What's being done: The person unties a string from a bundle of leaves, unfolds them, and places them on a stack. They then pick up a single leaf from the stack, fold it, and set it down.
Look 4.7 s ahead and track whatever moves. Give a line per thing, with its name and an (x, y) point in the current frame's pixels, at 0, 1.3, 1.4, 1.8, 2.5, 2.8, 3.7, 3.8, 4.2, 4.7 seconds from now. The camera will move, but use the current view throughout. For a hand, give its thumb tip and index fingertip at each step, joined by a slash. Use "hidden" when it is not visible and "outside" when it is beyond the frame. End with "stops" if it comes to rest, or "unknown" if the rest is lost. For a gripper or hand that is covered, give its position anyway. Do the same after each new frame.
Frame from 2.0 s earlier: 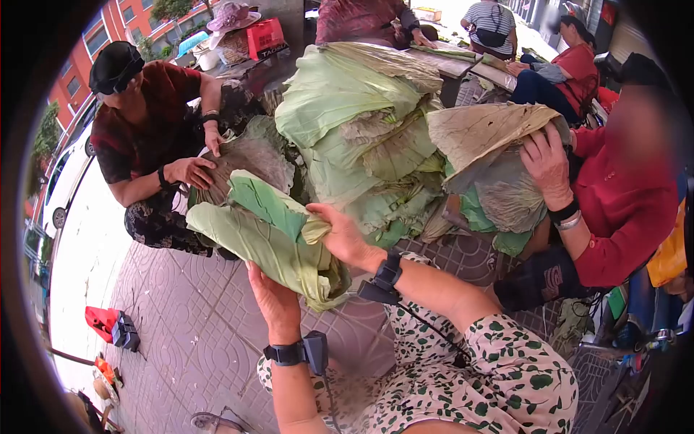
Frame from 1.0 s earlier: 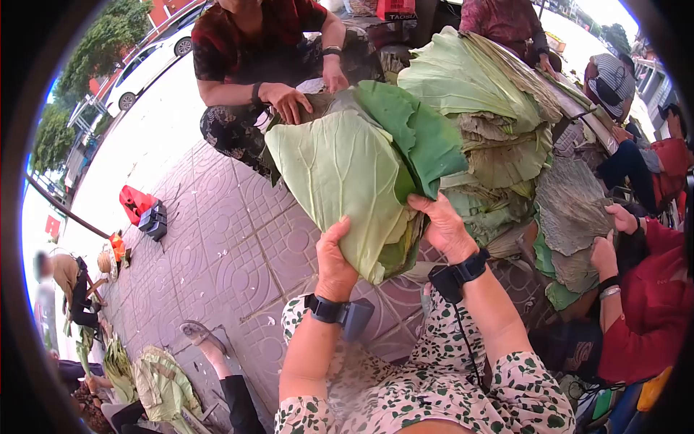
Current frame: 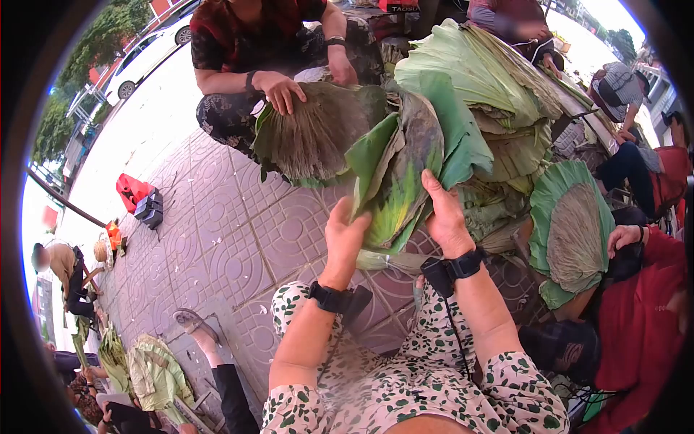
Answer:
bunch of green and brown lotus leaves: (410, 165) (357, 166) (362, 161) (364, 149) (362, 125) (395, 174) (353, 155) (342, 156) (441, 173) (296, 214)
left hand: (369, 214)/(351, 199) (331, 202)/(338, 191) (334, 204)/(341, 193) (339, 208)/(345, 193) (341, 206)/(345, 195) (348, 209)/(354, 203) (361, 250)/(363, 242) (310, 248)/(311, 239) (227, 282)/(226, 274) (226, 282)/(225, 274)
right hand: (428, 173)/(426, 161) (412, 188)/(411, 165) (414, 188)/(415, 164) (419, 188)/(417, 165) (417, 188)/(413, 169) (414, 187)/(410, 170) (388, 186)/(383, 170) (391, 193)/(383, 180) (419, 213)/(403, 202) (411, 214)/(400, 193)

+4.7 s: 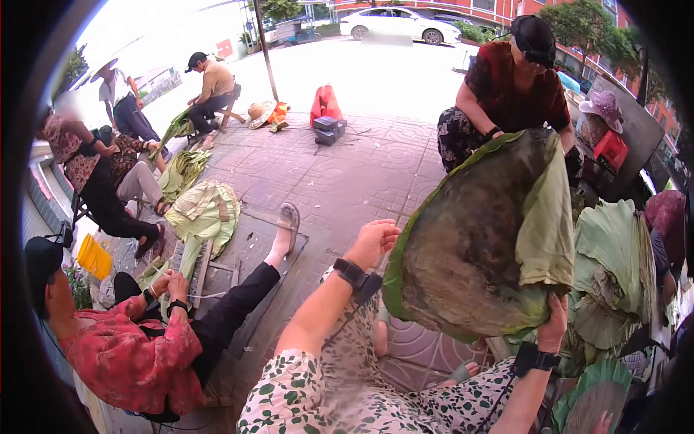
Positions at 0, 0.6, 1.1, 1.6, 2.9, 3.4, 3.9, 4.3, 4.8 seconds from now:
bunch of green and brown lotus leaves: (486, 237) (509, 256) (494, 286) (482, 294) (496, 269) (477, 252) (498, 273) (484, 242) (491, 253)
left hand: (393, 227)/(394, 222) (410, 225)/(412, 221) (406, 226)/(408, 221) (410, 225)/(411, 220) (417, 228)/(416, 224) (420, 228)/(421, 226) stops
right hand: (545, 295)/(548, 279) (545, 291)/(545, 275) (517, 296)/(521, 282) (527, 295)/(531, 282) (526, 290)/(526, 275) (549, 288)/(552, 276) (532, 282)/(536, 270) (536, 282)/(542, 271) (548, 285)/(550, 275)

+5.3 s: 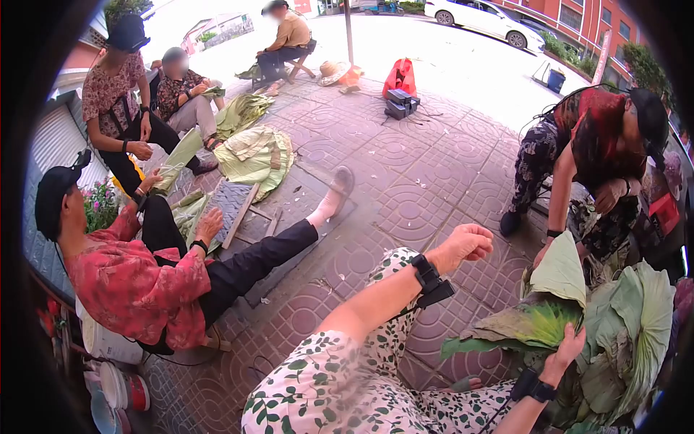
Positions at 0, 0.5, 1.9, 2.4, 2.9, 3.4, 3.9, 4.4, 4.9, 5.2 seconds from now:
bunch of green and brown lotus leaves: (540, 306) (540, 276) (551, 281) (565, 283) (594, 305) (577, 287) (591, 300) (556, 294) (552, 284) (550, 277)
left hand: (489, 240)/(490, 237) (492, 241)/(493, 237) (490, 235)/(491, 233) (484, 232)/(489, 225) (497, 228)/(495, 234) (540, 343)/(542, 339) (544, 353)/(549, 351) (535, 348)/(539, 345) (535, 339)/(540, 337) (534, 338)/(540, 336)
right hand: (571, 323)/(577, 314) (576, 328)/(582, 316) (589, 331)/(592, 320) (593, 331)/(599, 318) (591, 330)/(593, 323) (555, 303)/(563, 296) (579, 310)/(578, 305) (557, 305)/(558, 303) unknown

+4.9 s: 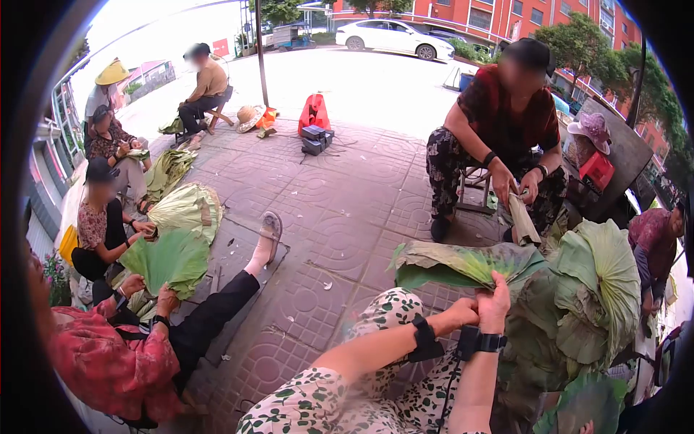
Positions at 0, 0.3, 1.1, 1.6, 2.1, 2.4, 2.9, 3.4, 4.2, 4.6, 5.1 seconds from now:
bunch of green and brown lotus leaves: (483, 270) (478, 265) (473, 268) (473, 268) (470, 272) (470, 265) (450, 262) (455, 265) (458, 269) (465, 266) (466, 269)
left hand: (481, 323)/(486, 320) (480, 322)/(486, 319) (479, 322)/(485, 320) (479, 324)/(484, 319) (479, 325)/(483, 320) (479, 322)/(486, 316) (473, 314)/(467, 309) (451, 306)/(447, 301) (473, 316)/(467, 311) stops

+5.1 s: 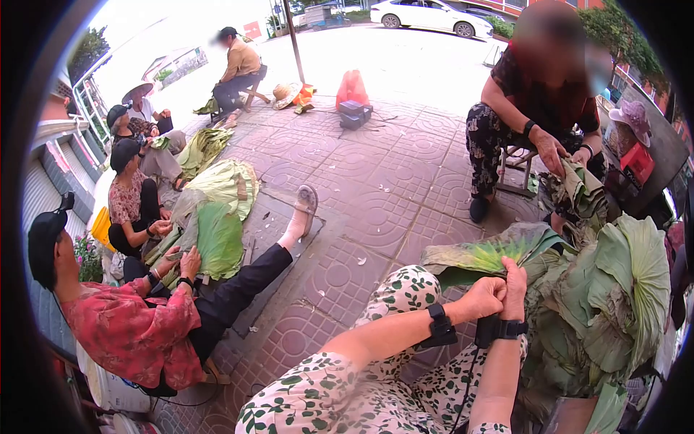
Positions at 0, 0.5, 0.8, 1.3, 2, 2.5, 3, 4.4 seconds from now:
bunch of green and brown lotus leaves: (496, 254) (468, 251) stops
right hand: (510, 257)/(509, 264) (492, 251)/(490, 255) (494, 251)/(493, 255) stops

